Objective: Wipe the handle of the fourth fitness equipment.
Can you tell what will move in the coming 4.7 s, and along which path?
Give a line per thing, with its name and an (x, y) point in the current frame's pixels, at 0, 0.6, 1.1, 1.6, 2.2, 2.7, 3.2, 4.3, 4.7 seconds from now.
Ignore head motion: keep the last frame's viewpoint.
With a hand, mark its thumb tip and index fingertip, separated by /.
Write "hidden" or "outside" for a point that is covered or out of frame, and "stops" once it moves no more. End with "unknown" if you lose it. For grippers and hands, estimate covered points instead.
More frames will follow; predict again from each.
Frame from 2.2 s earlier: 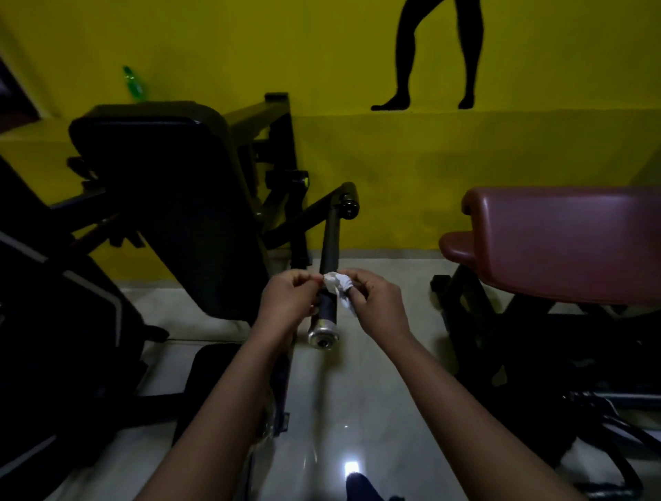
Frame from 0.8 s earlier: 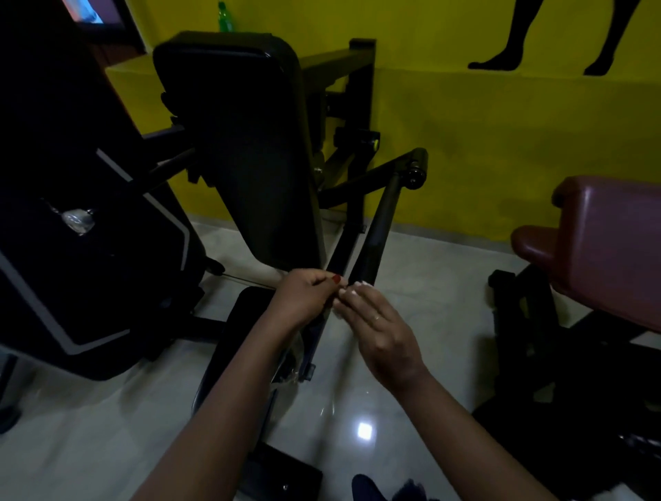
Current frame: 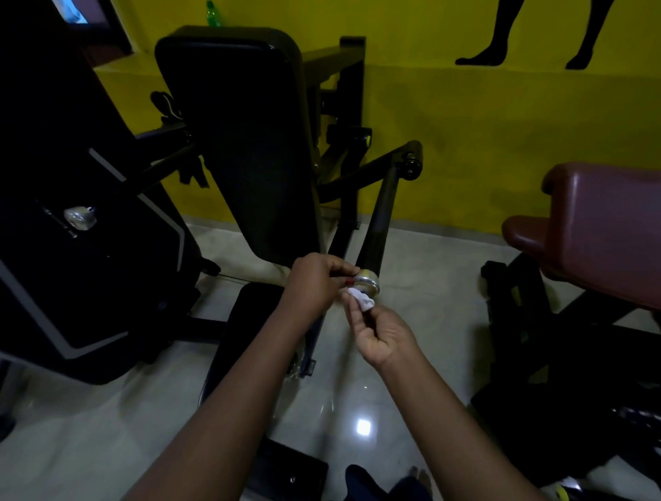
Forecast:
crumpled white tissue: (362, 300) (348, 294) (406, 257) (365, 238) (363, 227) (365, 219) (383, 214) (391, 246) (375, 231)
left hand: (348, 280)/(356, 269) (339, 287)/(354, 273) (346, 288)/(354, 272) (365, 279)/(360, 266) (358, 284)/(368, 273) (363, 280)/(365, 270) (360, 283)/(362, 268) stops
right hand: (356, 300)/(356, 292) (358, 296)/(360, 282) (408, 271)/(398, 258) (371, 240)/(366, 237) (370, 237)/(360, 230) (375, 226)/(367, 220) (395, 227)/(389, 213) (379, 260)/(377, 248) (386, 233)/(377, 225)

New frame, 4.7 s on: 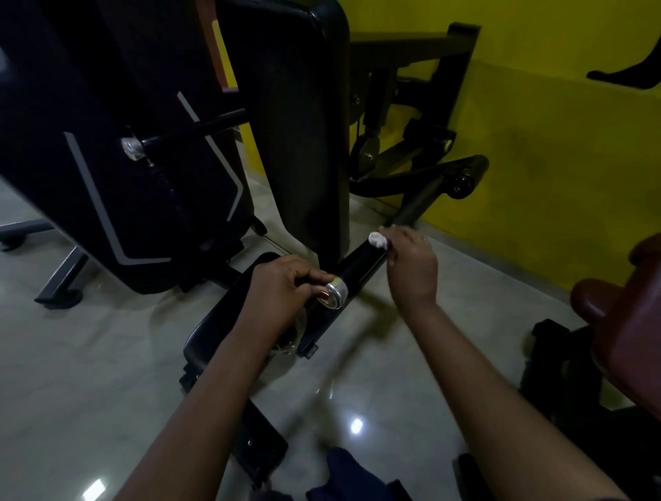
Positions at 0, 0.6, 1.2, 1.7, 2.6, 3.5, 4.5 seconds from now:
crumpled white tissue: (378, 241) (331, 266) (370, 233) (358, 237) (375, 233) (418, 224) (383, 217)
left hand: (322, 289)/(330, 275) (322, 291)/(328, 277) (327, 281)/(331, 273) (334, 269)/(337, 263) (358, 247)/(356, 261) (361, 239)/(360, 255) (360, 237)/(357, 247)
right hand: (388, 247)/(382, 235) (338, 259)/(335, 265) (377, 238)/(371, 231) (368, 239)/(366, 236) (400, 247)/(397, 222) (409, 236)/(410, 230) (391, 211)/(386, 216)

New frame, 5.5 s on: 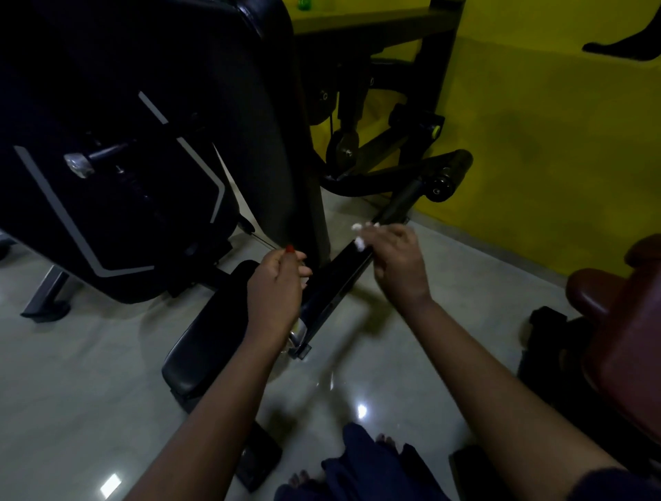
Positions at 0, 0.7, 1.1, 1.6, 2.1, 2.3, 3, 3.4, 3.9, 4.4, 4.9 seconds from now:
crumpled white tissue: (360, 238) (396, 207) (400, 229) (365, 227) (390, 215) (392, 202) (343, 242) (387, 201) (411, 186) (411, 197) (418, 204)
left hand: (288, 250)/(306, 256) (346, 259)/(347, 236) (355, 253)/(356, 226) (354, 253)/(356, 226) (357, 255)/(358, 227) (358, 260)/(361, 234) (357, 264)/(361, 248) (358, 262)/(362, 239) (363, 263)/(366, 227) (370, 253)/(374, 215) (384, 241)/(384, 203)
right hand: (374, 241)/(359, 229) (402, 224)/(398, 208) (385, 235)/(390, 225) (375, 242)/(373, 229) (400, 218)/(393, 208) (396, 211)/(388, 204) (350, 235)/(343, 243) (395, 199)/(389, 197) (414, 191)/(410, 186) (418, 207)/(414, 192) (419, 199)/(418, 200)

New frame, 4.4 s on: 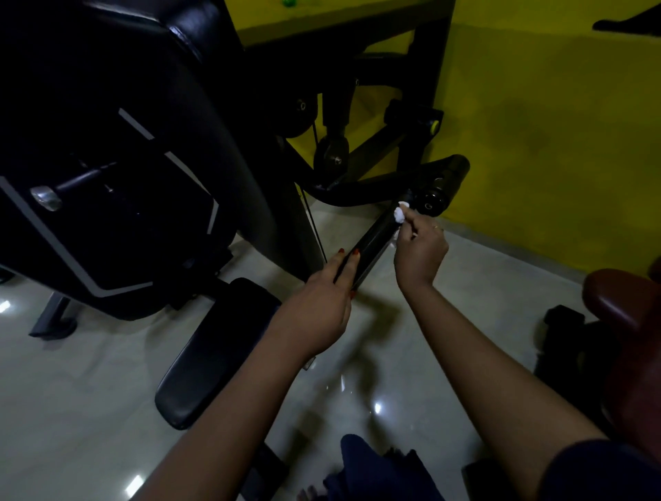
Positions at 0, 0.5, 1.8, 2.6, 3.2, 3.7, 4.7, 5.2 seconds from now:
crumpled white tissue: (400, 214) (410, 220) hidden (413, 212) (407, 213) (408, 214) (411, 217) (384, 207)
left hand: (352, 286)/(355, 243) (368, 271)/(366, 228) (369, 267)/(368, 222) (369, 266)/(368, 221) (368, 266)/(366, 221) (369, 268)/(368, 223) (368, 270)/(355, 243) (368, 272)/(355, 245)
right hand: (408, 226)/(403, 208) (410, 215)/(409, 215) (395, 189)/(390, 190) (414, 216)/(415, 214) (412, 219)/(414, 214) (384, 199)/(380, 197) (408, 229)/(409, 221) (382, 211)/(383, 200)

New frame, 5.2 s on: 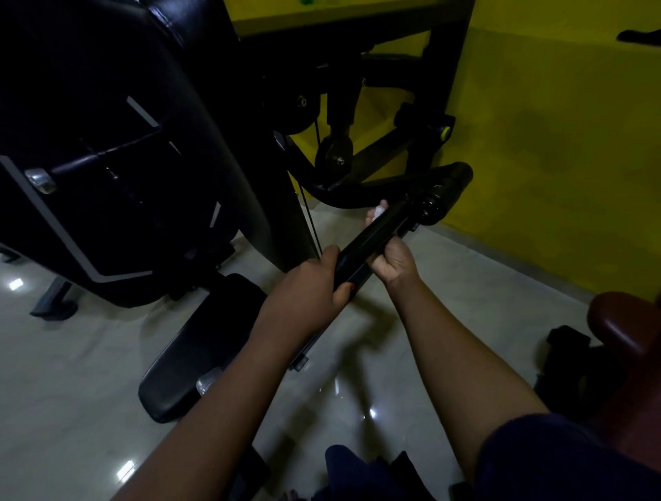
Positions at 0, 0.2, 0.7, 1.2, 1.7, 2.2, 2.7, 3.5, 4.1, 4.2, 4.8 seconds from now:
crumpled white tissue: (379, 212) (371, 223) (351, 258) (275, 307) (375, 233) (294, 291) (339, 247) (317, 303) (273, 298) (266, 326) (365, 453)
left hand: (352, 278)/(341, 249) (352, 278)/(342, 249) (314, 264)/(321, 259) (271, 281)/(283, 287) (271, 311)/(285, 300) (256, 309)/(270, 301) (255, 312)/(272, 306) (249, 307)/(263, 299) (238, 304)/(261, 303) (244, 306)/(265, 302) (368, 479)/(369, 456)
right hand: (376, 216)/(378, 205) (371, 238)/(373, 226) (370, 262)/(365, 243) (289, 310)/(284, 299) (382, 254)/(376, 237) (288, 295)/(288, 288) (333, 258)/(336, 246) (318, 318)/(325, 303) (287, 331)/(283, 307) (258, 363)/(252, 341) (353, 464)/(353, 464)

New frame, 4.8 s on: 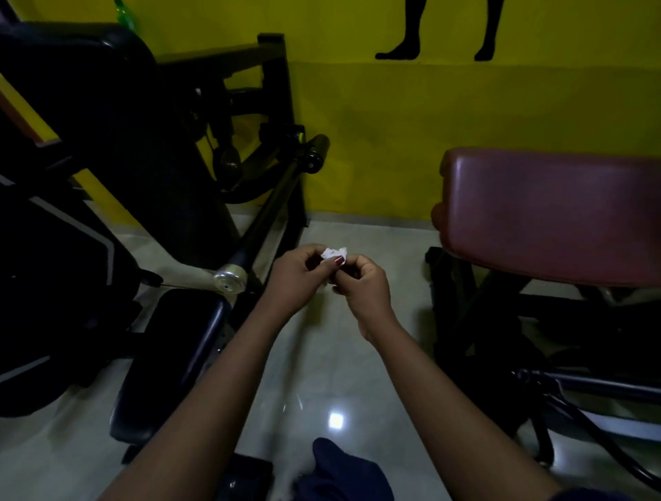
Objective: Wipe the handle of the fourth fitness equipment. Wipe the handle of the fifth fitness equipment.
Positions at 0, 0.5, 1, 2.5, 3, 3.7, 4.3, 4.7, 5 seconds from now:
crumpled white tissue: (334, 255) (488, 361) (554, 461) (479, 458) (488, 452) (481, 453) (474, 453) (486, 458) (452, 463)
left hand: (340, 258)/(336, 257) (484, 356)/(483, 359) (537, 463)/(541, 462) (447, 470)/(447, 449) (441, 465)/(446, 447) (406, 485)/(406, 465) (444, 476)/(450, 461) (450, 466)/(444, 450) (446, 461)/(448, 453)
right hand: (331, 270)/(331, 267) (489, 376)/(508, 388) (559, 451)/(551, 430) (480, 473)/(460, 460) (484, 465)/(464, 448) (447, 464)/(443, 458) (476, 457)/(471, 448) (483, 471)/(476, 463) (454, 457)/(452, 455)

